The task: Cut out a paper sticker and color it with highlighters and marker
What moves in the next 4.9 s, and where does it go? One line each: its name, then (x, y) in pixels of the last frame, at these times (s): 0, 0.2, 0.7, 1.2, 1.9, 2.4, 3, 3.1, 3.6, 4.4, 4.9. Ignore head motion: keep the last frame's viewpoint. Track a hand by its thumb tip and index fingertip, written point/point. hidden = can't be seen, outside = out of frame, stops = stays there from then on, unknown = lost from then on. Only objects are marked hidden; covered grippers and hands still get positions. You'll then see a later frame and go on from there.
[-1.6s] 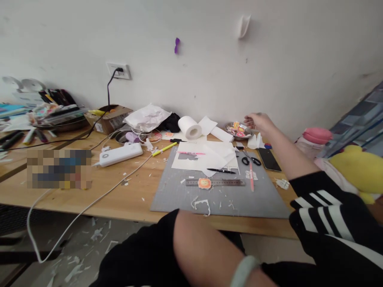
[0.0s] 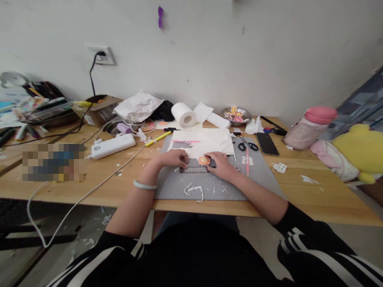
orange and pink paper sticker: (204, 160) (202, 158) (198, 157) (198, 156) (198, 156) (198, 155) (197, 155) (198, 155) (202, 152) stops
left hand: (186, 167)/(186, 165) (186, 167)/(184, 168) (187, 165)/(187, 164) (192, 159)/(190, 158) (192, 159)/(190, 157) (190, 155)/(188, 154) (187, 161)/(188, 162) (188, 160)/(188, 161) (197, 150)/(196, 154) (199, 152)/(199, 155) (201, 154)/(200, 158)
right hand: (208, 166)/(203, 157) (200, 165)/(199, 156) (199, 163)/(198, 154) (197, 160)/(198, 152) (198, 157)/(198, 151) (198, 157)/(198, 151) (199, 161)/(198, 152) (199, 161)/(198, 152) (201, 154)/(201, 148) stops

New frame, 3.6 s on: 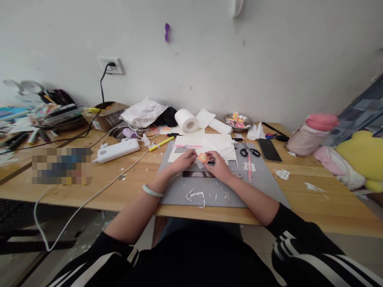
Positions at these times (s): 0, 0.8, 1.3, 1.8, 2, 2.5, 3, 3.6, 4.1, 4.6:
right hand: (203, 159)/(203, 154) (204, 157)/(205, 153) (203, 159)/(204, 154) (240, 137)/(242, 136) unknown

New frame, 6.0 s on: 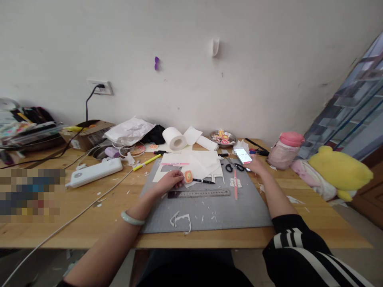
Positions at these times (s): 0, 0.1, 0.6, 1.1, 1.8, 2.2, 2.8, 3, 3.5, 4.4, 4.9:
right hand: (244, 160)/(246, 158) (244, 160)/(246, 157) (227, 159)/(229, 156) (187, 174)/(188, 172) (188, 176)/(189, 176) (187, 177)/(188, 176) (186, 174)/(187, 172) stops

